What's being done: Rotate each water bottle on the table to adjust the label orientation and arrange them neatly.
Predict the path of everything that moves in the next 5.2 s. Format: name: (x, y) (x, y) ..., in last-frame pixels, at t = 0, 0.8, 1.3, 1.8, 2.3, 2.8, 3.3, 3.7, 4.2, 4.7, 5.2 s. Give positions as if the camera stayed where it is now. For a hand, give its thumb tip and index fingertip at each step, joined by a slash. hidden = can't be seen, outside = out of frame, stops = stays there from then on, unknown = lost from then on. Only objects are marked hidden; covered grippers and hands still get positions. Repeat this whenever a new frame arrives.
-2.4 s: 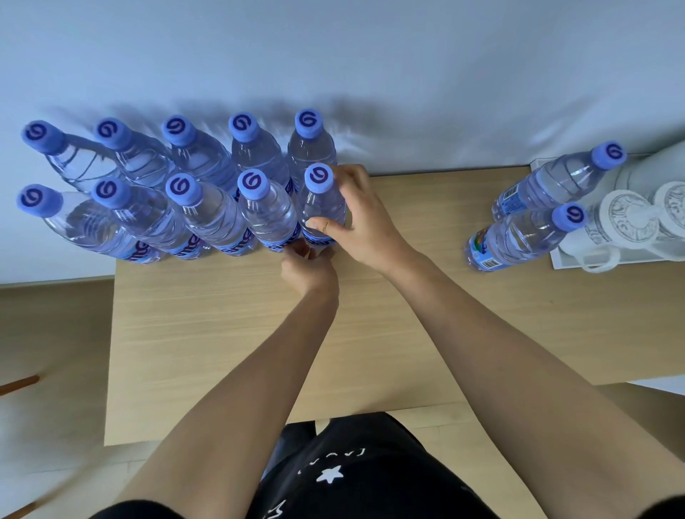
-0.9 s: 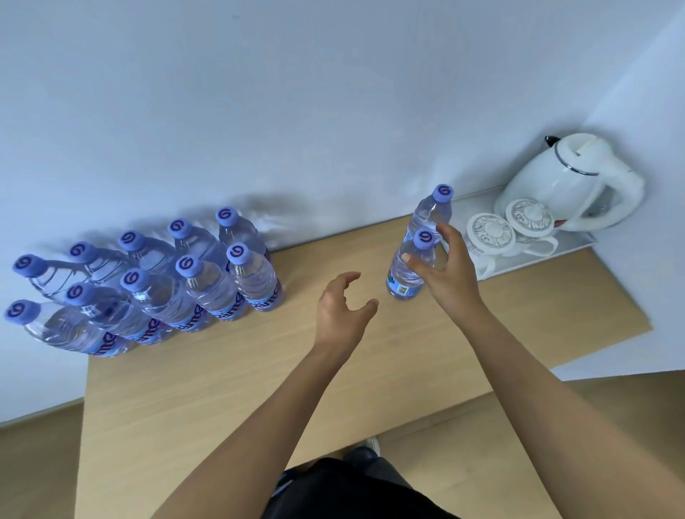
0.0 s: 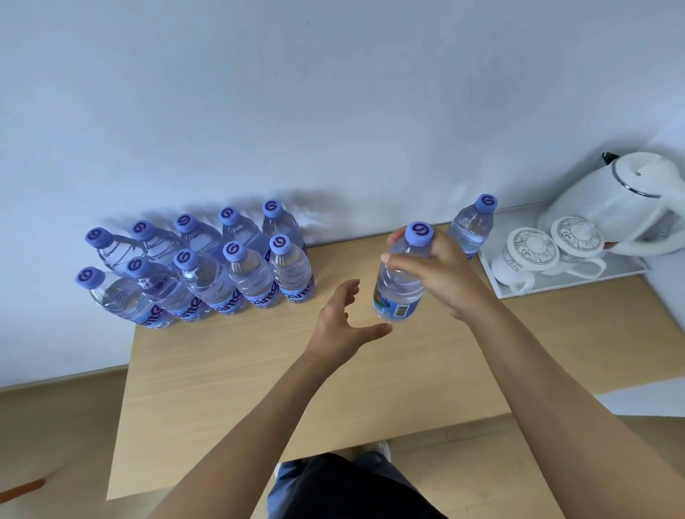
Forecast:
clear water bottle with blue cap: (402, 277) (305, 264) (285, 267) (290, 266) (295, 263) (293, 261) (283, 253) (282, 237) (280, 234) (280, 228) (277, 226)
left hand: (391, 327)/(360, 281) (323, 355)/(310, 305) (298, 361)/(290, 309) (310, 355)/(281, 303) (319, 350)/(290, 301) (299, 368)/(301, 304) (301, 365)/(286, 309) (300, 336)/(274, 281) (298, 338)/(284, 286) (293, 342)/(276, 273) (297, 342)/(268, 280)
right hand: (384, 257)/(389, 245) (221, 187)/(243, 195) (207, 187)/(214, 186) (233, 206)/(239, 208) (209, 184)/(253, 189) (221, 183)/(239, 172) (209, 189)/(221, 177) (199, 165)/(239, 165) (197, 165)/(218, 142) (207, 170)/(212, 130) (193, 162)/(212, 145)

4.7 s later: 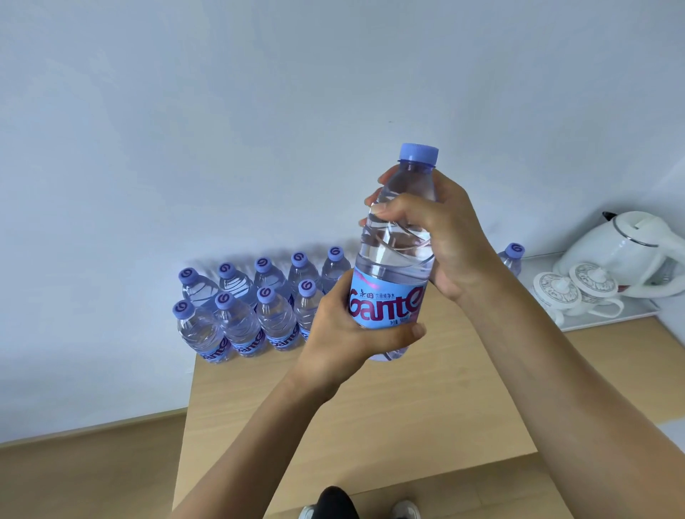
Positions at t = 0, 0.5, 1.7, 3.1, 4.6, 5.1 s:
clear water bottle with blue cap: (394, 257) (390, 256) (280, 303) (218, 413) (204, 365) (199, 370)
left hand: (422, 336)/(392, 290) (419, 339)/(387, 294) (296, 382)/(268, 340) (230, 435)/(202, 405) (225, 405)/(191, 386) (312, 398)/(298, 374)
right hand: (377, 213)/(382, 189) (365, 208)/(379, 198) (243, 271)/(248, 268) (176, 431)/(177, 389) (182, 372)/(197, 325) (305, 346)/(319, 314)

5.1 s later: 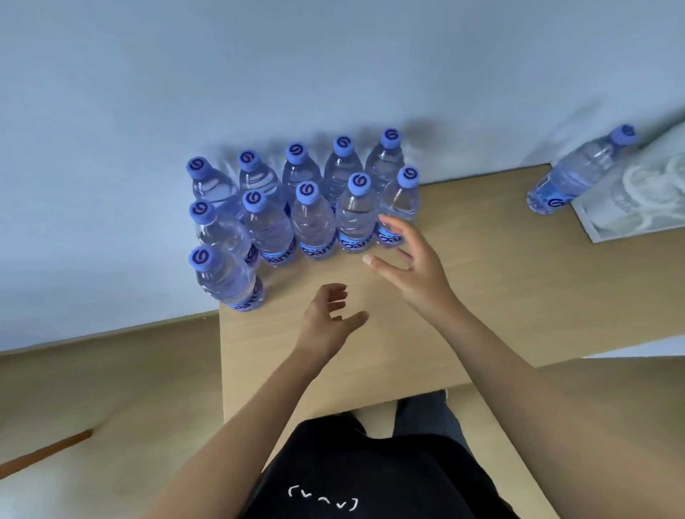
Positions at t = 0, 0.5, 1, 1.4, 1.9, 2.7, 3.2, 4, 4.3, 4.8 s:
clear water bottle with blue cap: (578, 171) (578, 171) (578, 171) (558, 179) (544, 192) (500, 182) (480, 178) (484, 143) (498, 135) (491, 137)
left hand: (368, 312)/(346, 287) (533, 258)/(508, 235) (586, 212)/(563, 195) (564, 201)/(544, 188) (581, 217)/(546, 189) (588, 220)/(534, 192) (561, 223)/(519, 188) (575, 192)/(529, 148) (604, 193)/(548, 152) (596, 194)/(538, 155)
right hand: (364, 257)/(378, 218) (572, 200)/(589, 174) (605, 161)/(623, 132) (576, 155)/(588, 139) (590, 146)/(584, 142) (536, 102)/(561, 87) (514, 82)/(528, 76) (515, 40)/(529, 28) (563, 30)/outside (526, 40)/(544, 20)

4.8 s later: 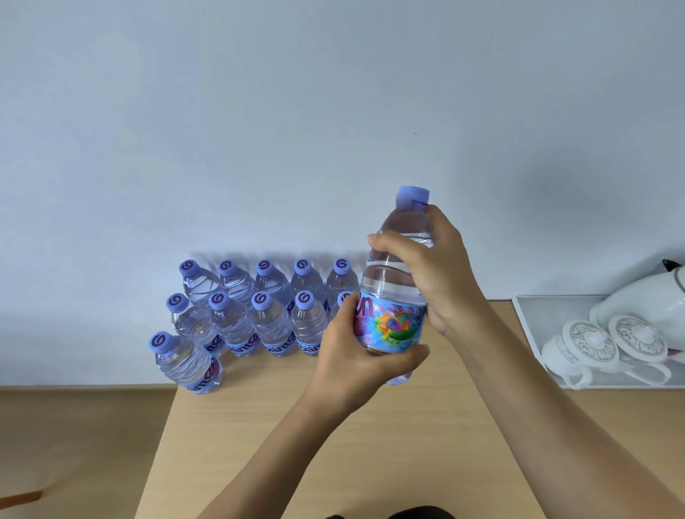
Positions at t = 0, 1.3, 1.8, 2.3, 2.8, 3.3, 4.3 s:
clear water bottle with blue cap: (396, 285) (382, 280) (349, 284) (273, 286) (223, 306) (209, 348) (218, 403)
left hand: (426, 354)/(395, 313) (411, 357)/(376, 313) (381, 377)/(360, 327) (314, 361)/(292, 321) (256, 382)/(246, 342) (232, 415)/(220, 383) (243, 427)/(221, 396)
right hand: (371, 239)/(388, 227) (355, 234)/(375, 220) (334, 249)/(330, 220) (250, 248)/(254, 234) (196, 268)/(198, 255) (197, 325)/(199, 308) (199, 419)/(204, 376)

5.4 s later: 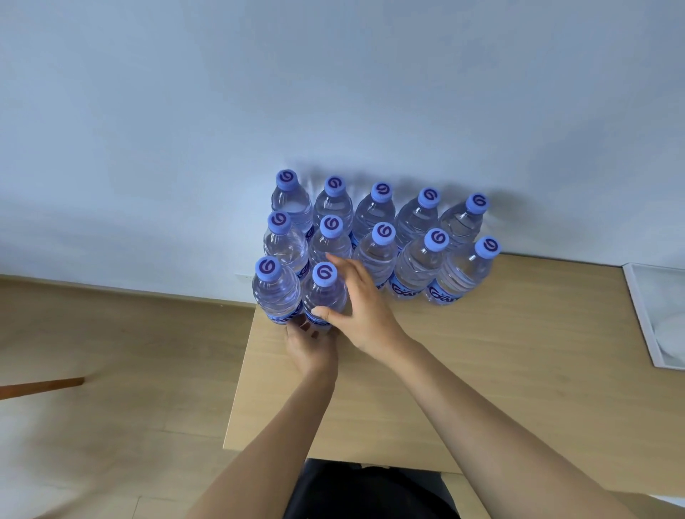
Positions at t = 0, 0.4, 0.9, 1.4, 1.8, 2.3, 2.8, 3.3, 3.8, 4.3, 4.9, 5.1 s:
clear water bottle with blue cap: (461, 274) (461, 274) (461, 274) (460, 274) (455, 296) (395, 317) (373, 330) (370, 311) (370, 301) stops
left hand: (331, 324)/(308, 312) (367, 345)/(349, 338) (441, 316)/(421, 294) (445, 319)/(423, 292) (477, 351)/(444, 303) (413, 367)/(384, 329) (398, 355)/(359, 316) (373, 333)/(352, 321) (376, 325)/(353, 317) (449, 342)/(424, 325) (481, 294)/(453, 277) (478, 296)/(449, 279)
right hand: (314, 307)/(326, 254) (378, 301)/(397, 274) (452, 278)/(494, 251) (450, 275)/(465, 252) (457, 279)/(468, 272) (388, 308)/(396, 297) (358, 343)/(371, 307) (358, 317)/(370, 283) (354, 313)/(383, 269) (456, 276)/(475, 261) (444, 235)/(460, 217) (449, 237)/(470, 217)

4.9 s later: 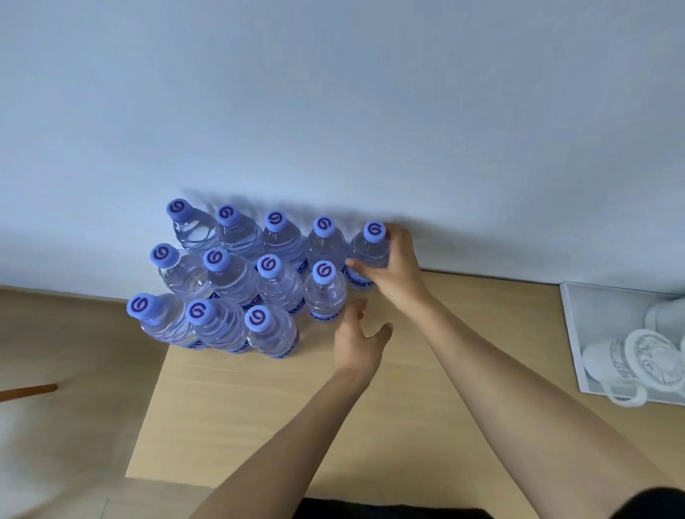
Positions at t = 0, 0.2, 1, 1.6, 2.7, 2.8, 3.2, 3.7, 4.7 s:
clear water bottle with blue cap: (367, 255) (369, 258) (367, 330) (327, 353) (328, 338) (329, 339) (331, 336) (332, 332) (328, 337)
left hand: (388, 323)/(365, 303) (385, 324)/(362, 305) (382, 384)/(354, 347) (347, 379)/(313, 343) (306, 389)/(293, 370) (271, 393)/(260, 383) (190, 371)/(162, 358) (189, 344)/(171, 317) (158, 308)/(161, 279)
right hand: (349, 263)/(371, 243) (352, 265)/(376, 244) (360, 306)/(367, 297) (305, 372)/(316, 332) (306, 364)/(332, 322) (306, 367)/(330, 329) (310, 363)/(331, 330) (309, 361)/(333, 330) (347, 324)/(356, 286)

